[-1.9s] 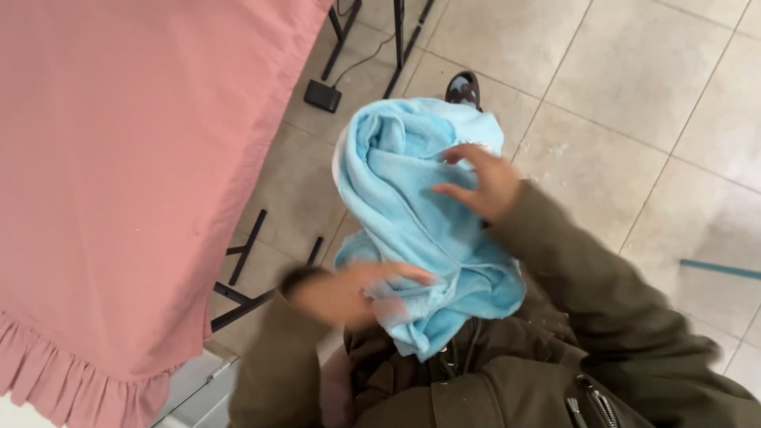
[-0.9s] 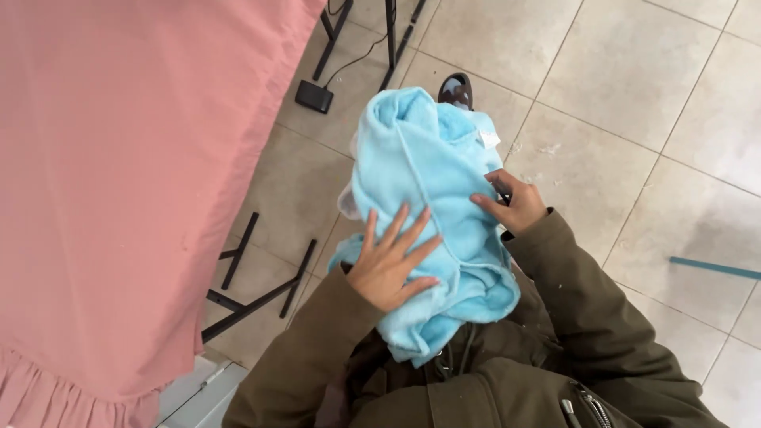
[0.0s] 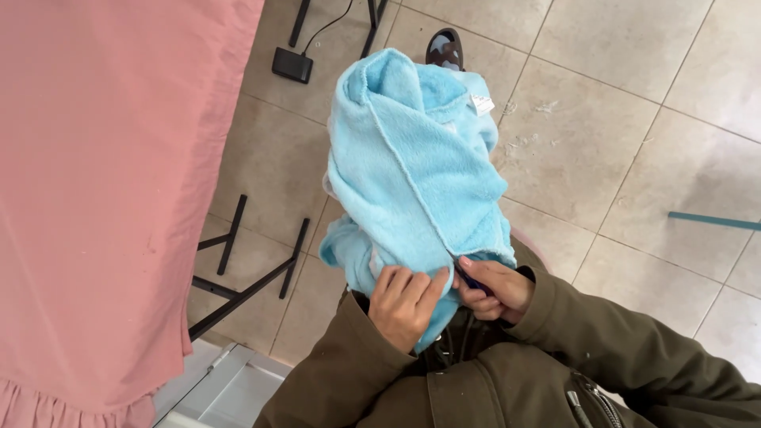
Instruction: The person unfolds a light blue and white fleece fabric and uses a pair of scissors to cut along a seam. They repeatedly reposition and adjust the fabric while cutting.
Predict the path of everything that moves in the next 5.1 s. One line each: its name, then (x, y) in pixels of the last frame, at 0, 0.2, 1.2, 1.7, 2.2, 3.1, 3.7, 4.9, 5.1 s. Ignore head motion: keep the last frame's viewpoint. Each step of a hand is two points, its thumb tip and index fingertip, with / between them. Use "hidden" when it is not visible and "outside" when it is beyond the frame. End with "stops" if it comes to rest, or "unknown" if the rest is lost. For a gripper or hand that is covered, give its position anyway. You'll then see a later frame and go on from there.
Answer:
small dark blue scissors: (470, 278) (470, 276) (469, 272) (466, 263) (466, 260) (465, 253) (460, 244) (451, 227) (447, 225)
left hand: (435, 284)/(443, 267) (435, 289)/(445, 270) (450, 301)/(456, 284) (454, 305)/(462, 290) (458, 309)/(463, 295) (462, 317)/(466, 301) (464, 325)/(470, 308) (470, 333)/(473, 320) (468, 336)/(472, 321)
right hand: (467, 258)/(462, 286) (467, 255)/(468, 285) (469, 254)/(471, 284) (469, 248)/(471, 279) (465, 243)/(480, 273) (460, 234)/(477, 266) (457, 222)/(469, 256) (445, 205)/(463, 240) (441, 201)/(459, 237)

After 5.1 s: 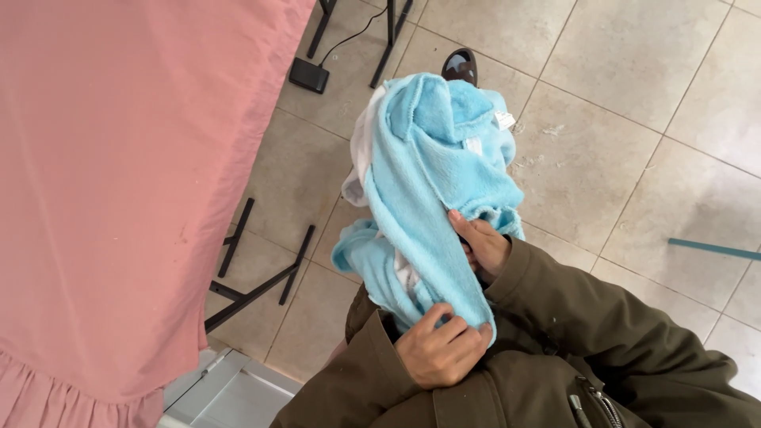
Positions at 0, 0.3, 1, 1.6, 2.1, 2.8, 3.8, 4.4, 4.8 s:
light blue and white fleece garment: (428, 197) (424, 200) (430, 202) (437, 217) (453, 218) (455, 233) (458, 214) (455, 203) (454, 201)
small dark blue scissors: (460, 233) (452, 225) (461, 232) (510, 251) hidden hidden (502, 323) (490, 320) (491, 316)
left hand: (482, 343)/(485, 328) (478, 345)/(482, 330) (463, 344)/(471, 331) (421, 206)/(398, 150) (413, 273)/(433, 259) (424, 276)/(440, 261) (454, 289)/(467, 275) (461, 298)/(469, 285) (464, 300)/(471, 285)
right hand: (455, 210)/(471, 246) (447, 205)/(467, 239) (461, 208)/(472, 242) (518, 258)/(493, 235) (577, 257)/(561, 271) (405, 117)/(384, 71) (506, 310)/(493, 338) (486, 300)/(482, 325) (491, 296)/(488, 322)

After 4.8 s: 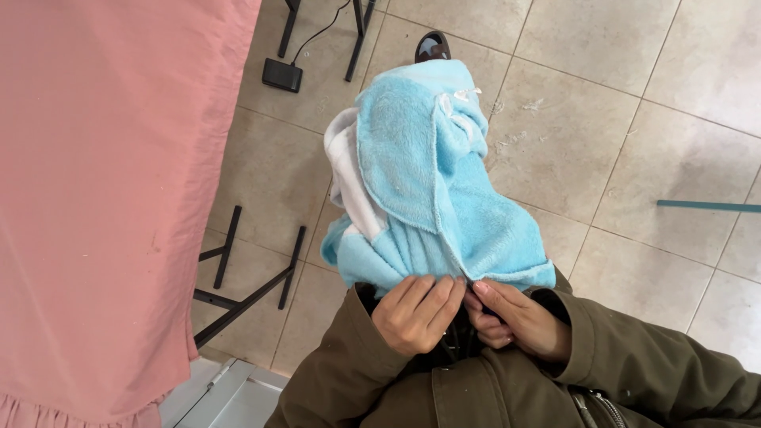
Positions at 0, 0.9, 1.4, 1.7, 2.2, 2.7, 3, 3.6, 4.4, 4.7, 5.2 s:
light blue and white fleece garment: (430, 193) (432, 193) (430, 194) (431, 194) (429, 198) (438, 204) (426, 177) (419, 200) (440, 200) (426, 182) (423, 188)
small dark blue scissors: (483, 304) (484, 302) (481, 295) (480, 295) (491, 257) (510, 152) (595, 35) (552, 207) (525, 120) (513, 111) (459, 255)
left hand: (451, 292)/(456, 276) (452, 292)/(457, 276) (451, 297)/(456, 280) (454, 297)/(458, 281) (433, 264)/(427, 255) (339, 127)/(348, 106) (294, 139)/(267, 121) (373, 270)/(382, 256) (379, 94)/(374, 95) (295, 107)/(302, 106) (381, 154)/(382, 130)
right hand: (481, 284)/(480, 310) (484, 286)/(482, 312) (478, 272)/(477, 305) (476, 274)/(479, 302) (476, 269)/(473, 243) (519, 148)/(510, 138) (562, 15)/(588, 6) (530, 220)/(531, 202) (503, 123)/(509, 101) (505, 113)/(500, 82) (466, 264)/(455, 262)

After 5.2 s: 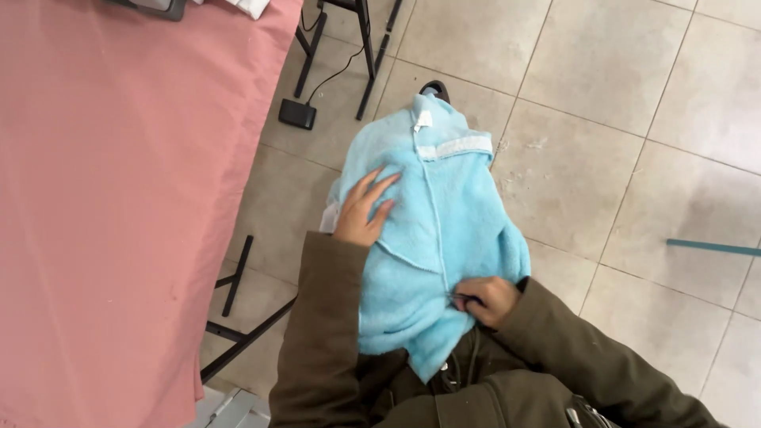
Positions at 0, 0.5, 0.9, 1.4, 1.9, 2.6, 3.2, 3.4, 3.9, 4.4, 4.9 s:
small dark blue scissors: (466, 298) (475, 300) (499, 306) (473, 345) (468, 328) (467, 324) (466, 309) (465, 306) (465, 304) (472, 305) (455, 303)
right hand: (473, 307)/(462, 305) (464, 311)/(471, 288) (490, 316)/(491, 293) (475, 332)/(464, 354) (470, 311)/(462, 336) (467, 305)/(460, 329) (465, 295)/(468, 327) (465, 290)/(469, 326) (464, 288)/(467, 323) (477, 295)/(464, 316) (457, 289)/(449, 316)

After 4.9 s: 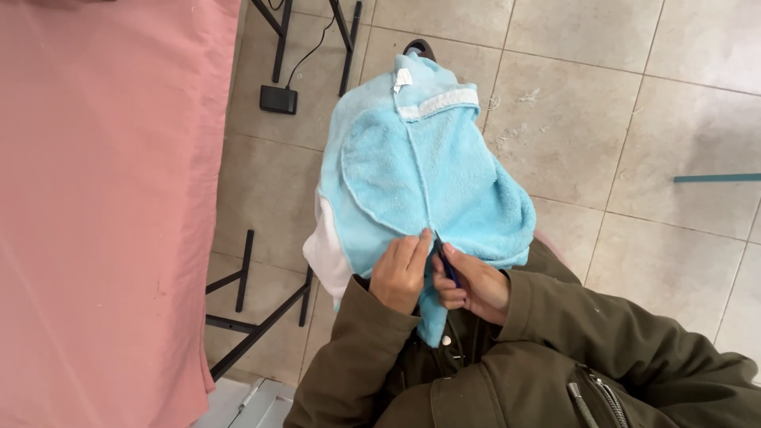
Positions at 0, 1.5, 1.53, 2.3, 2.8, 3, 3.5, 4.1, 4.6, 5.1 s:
small dark blue scissors: (446, 260) (447, 257) (447, 257) (465, 267) (471, 174) (472, 174) (490, 230) (456, 287) (455, 272) (457, 274)
left hand: (419, 252)/(427, 228) (425, 253)/(429, 242) (424, 253)/(429, 242) (416, 222)/(414, 215) (415, 185)/(412, 180) (439, 205)/(426, 188) (429, 234)/(435, 224) (433, 251)/(439, 240) (439, 255)/(444, 244) (440, 256)/(443, 245)
right hand: (446, 247)/(440, 274) (451, 241)/(447, 270) (451, 241)/(447, 270) (439, 285)/(445, 267) (459, 182)/(455, 170) (457, 182)/(454, 168) (478, 237)/(472, 221) (456, 272)/(453, 297) (458, 261)/(455, 283) (458, 263)/(455, 285)

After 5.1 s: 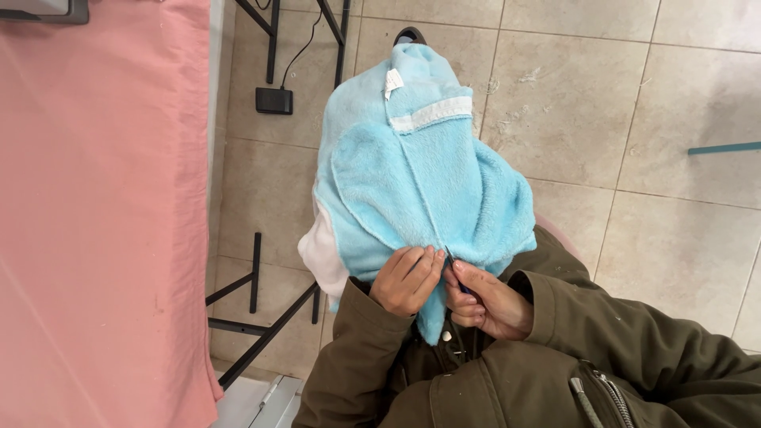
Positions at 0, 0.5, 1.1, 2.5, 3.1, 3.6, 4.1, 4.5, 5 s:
small dark blue scissors: (458, 275) (456, 273) (456, 274) (451, 262) (447, 263) (454, 207) (477, 205) (464, 272) (442, 241)
left hand: (437, 259)/(439, 248) (436, 259)/(438, 249) (437, 260)/(438, 249) (432, 263)/(435, 250) (419, 250)/(418, 240) (396, 216)/(394, 212) (425, 244)/(413, 219) (416, 244)/(420, 224) (416, 249)/(421, 225)
right hand: (459, 263)/(456, 286) (459, 264)/(450, 284) (460, 265)/(458, 286) (451, 250)/(453, 275) (452, 259)/(451, 275) (453, 217)/(448, 198) (458, 218)/(463, 208) (463, 244)/(453, 270) (442, 227)/(443, 253)

